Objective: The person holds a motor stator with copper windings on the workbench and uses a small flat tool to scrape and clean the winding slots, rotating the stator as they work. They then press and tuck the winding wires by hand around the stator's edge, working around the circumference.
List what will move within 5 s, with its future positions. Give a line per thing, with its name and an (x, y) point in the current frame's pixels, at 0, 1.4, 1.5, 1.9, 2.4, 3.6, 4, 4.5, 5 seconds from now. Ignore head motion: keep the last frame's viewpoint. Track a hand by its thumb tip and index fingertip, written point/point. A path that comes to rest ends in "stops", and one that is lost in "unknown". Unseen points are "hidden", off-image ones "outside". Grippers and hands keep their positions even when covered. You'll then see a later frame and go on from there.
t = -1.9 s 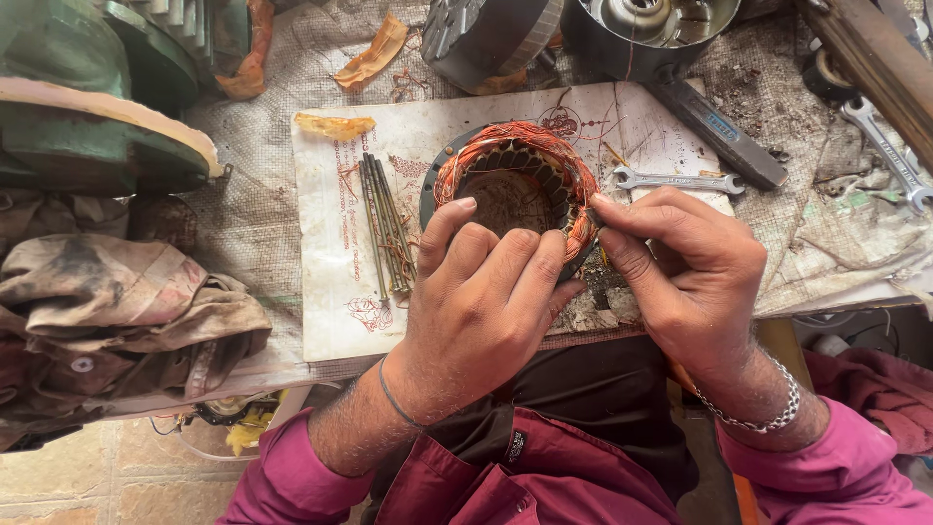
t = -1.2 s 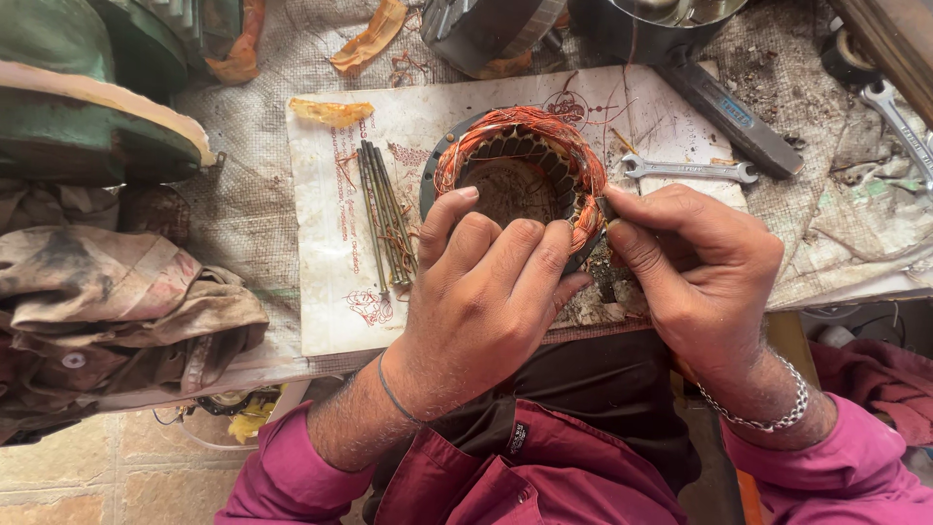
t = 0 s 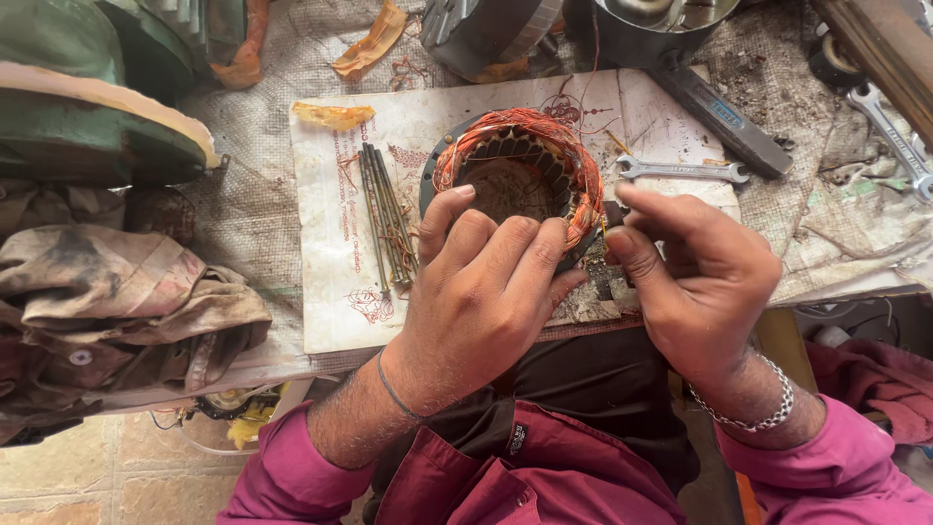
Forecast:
right hand: (616, 233)/(631, 197) (612, 221)/(628, 218) (618, 214)/(634, 211) (613, 217)/(627, 213) (614, 221)/(627, 214) (620, 218)/(630, 192) (617, 219)/(631, 194) (615, 222)/(624, 198) (616, 218)/(633, 209)

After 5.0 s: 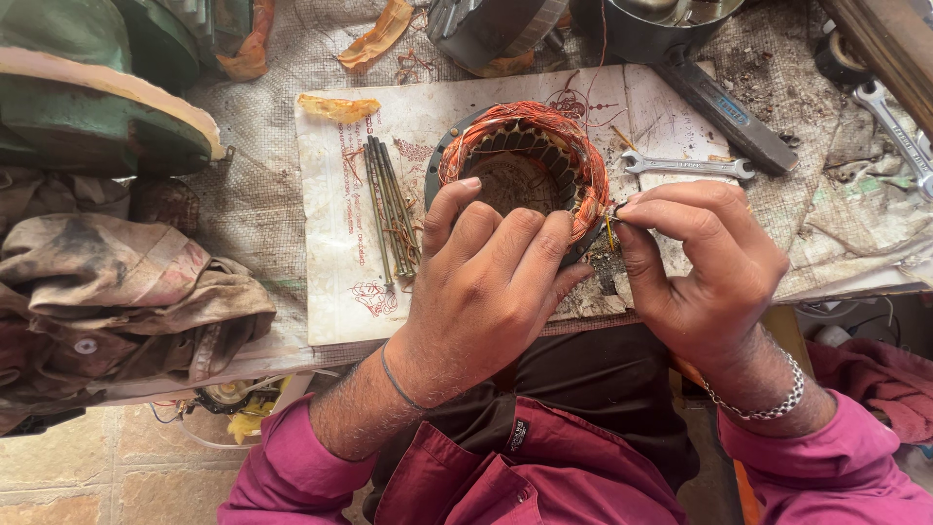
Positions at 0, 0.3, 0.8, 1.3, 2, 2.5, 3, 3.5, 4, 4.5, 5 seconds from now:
right hand: (619, 214)/(636, 206) (616, 220)/(628, 212) (614, 234)/(611, 223) (605, 229)/(614, 217) (615, 230)/(622, 217) (615, 230)/(614, 214) (614, 219)/(617, 204) (629, 198)/(637, 186) (614, 225)/(626, 217) (626, 216)/(630, 203) (623, 197)/(633, 185)

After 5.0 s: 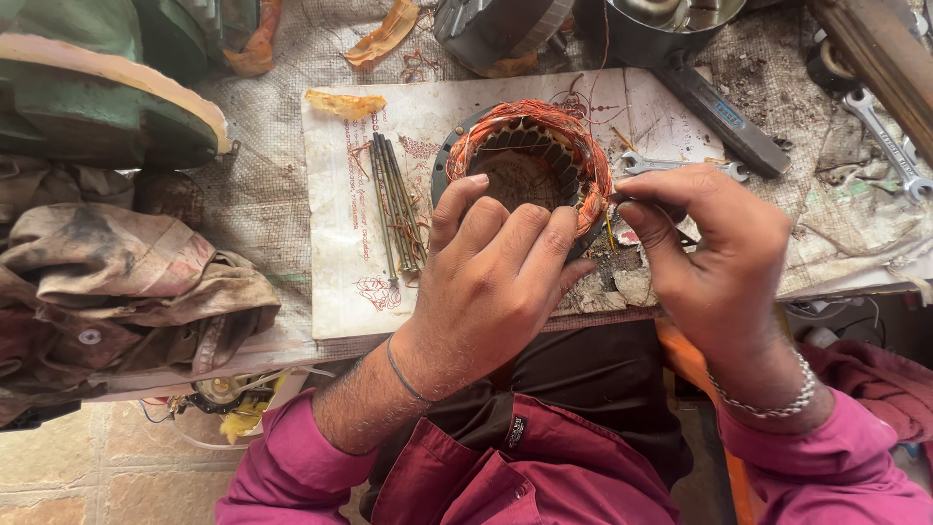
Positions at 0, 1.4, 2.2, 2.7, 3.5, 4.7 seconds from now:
small flat metal blade: (612, 198) (609, 191) (610, 199) (609, 214) hidden (620, 218)
left hand: (581, 264)/(568, 210) (580, 261)/(570, 206) (578, 262)/(569, 210) (579, 261)/(568, 210) (581, 264)/(573, 208) (532, 271)/(539, 223)
right hand: (623, 198)/(632, 186) (627, 201)/(619, 183) (620, 208)/(622, 190) (620, 226)/(622, 213) (613, 215)/(616, 187) (628, 203)/(643, 199)

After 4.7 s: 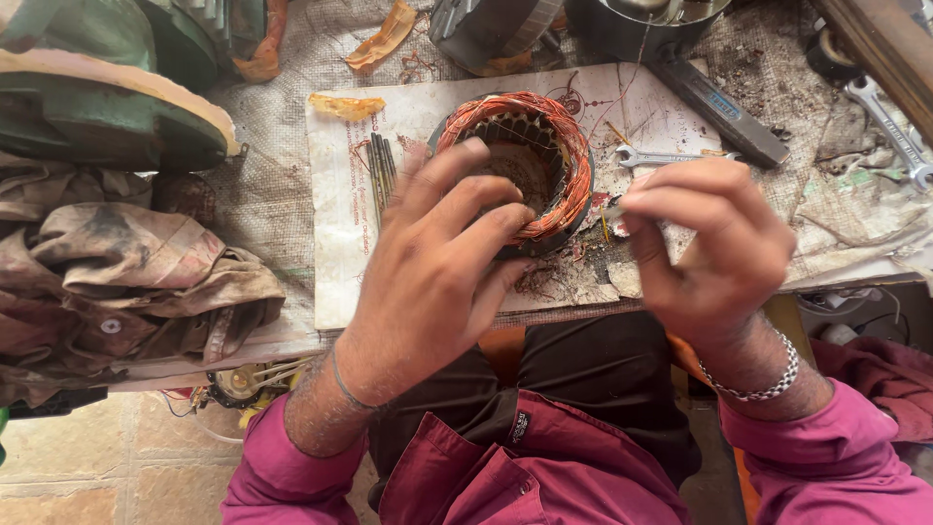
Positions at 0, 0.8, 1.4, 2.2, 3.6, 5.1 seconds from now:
motor stator with copper windings: (512, 172) (498, 168) (495, 167) (489, 167) (512, 172) (505, 171)
small flat metal blade: (612, 213) (606, 212) (584, 203) hidden (579, 233) (573, 229)
left hand: (528, 266)/(532, 218) (557, 251)/(546, 234) (562, 231)/(576, 192) (760, 189)/(778, 150) (554, 250)/(553, 221) (527, 231)/(522, 209)
right hand: (621, 197)/(634, 193) (613, 210)/(626, 207) (601, 208)/(603, 201) (576, 248)/(593, 206) (622, 233)/(594, 224) (623, 230)/(592, 217)

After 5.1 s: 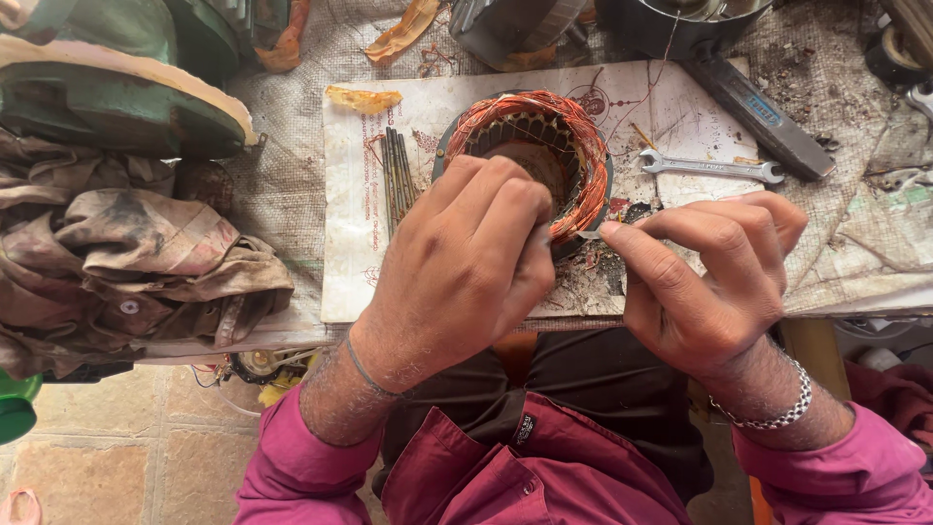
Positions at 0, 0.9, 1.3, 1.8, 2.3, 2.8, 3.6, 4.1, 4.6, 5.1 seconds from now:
motor stator with copper windings: (523, 171) (536, 168) (536, 169) (540, 168) (542, 167) (542, 166) (540, 166) stops
small flat metal blade: (589, 235) (600, 234) (602, 232) (605, 231) (607, 230) (610, 229) (608, 229) (606, 230) hidden hidden
left hand: (538, 236)/(534, 214) (574, 256)/(559, 220) (582, 265)/(559, 220) (583, 257)/(563, 225) (582, 258)/(565, 225) (582, 256)/(565, 224) (581, 257)/(565, 225) (581, 257)/(564, 222) (578, 256)/(560, 227) (573, 252)/(560, 221)
right hand: (643, 239)/(609, 225) (643, 227)/(613, 220) (652, 227)/(612, 219) (659, 211)/(609, 203) (658, 206)/(621, 200) (658, 211)/(614, 208) (653, 215)/(616, 209) (657, 211)/(616, 212) (657, 214)/(614, 207) (647, 213)/(604, 204)

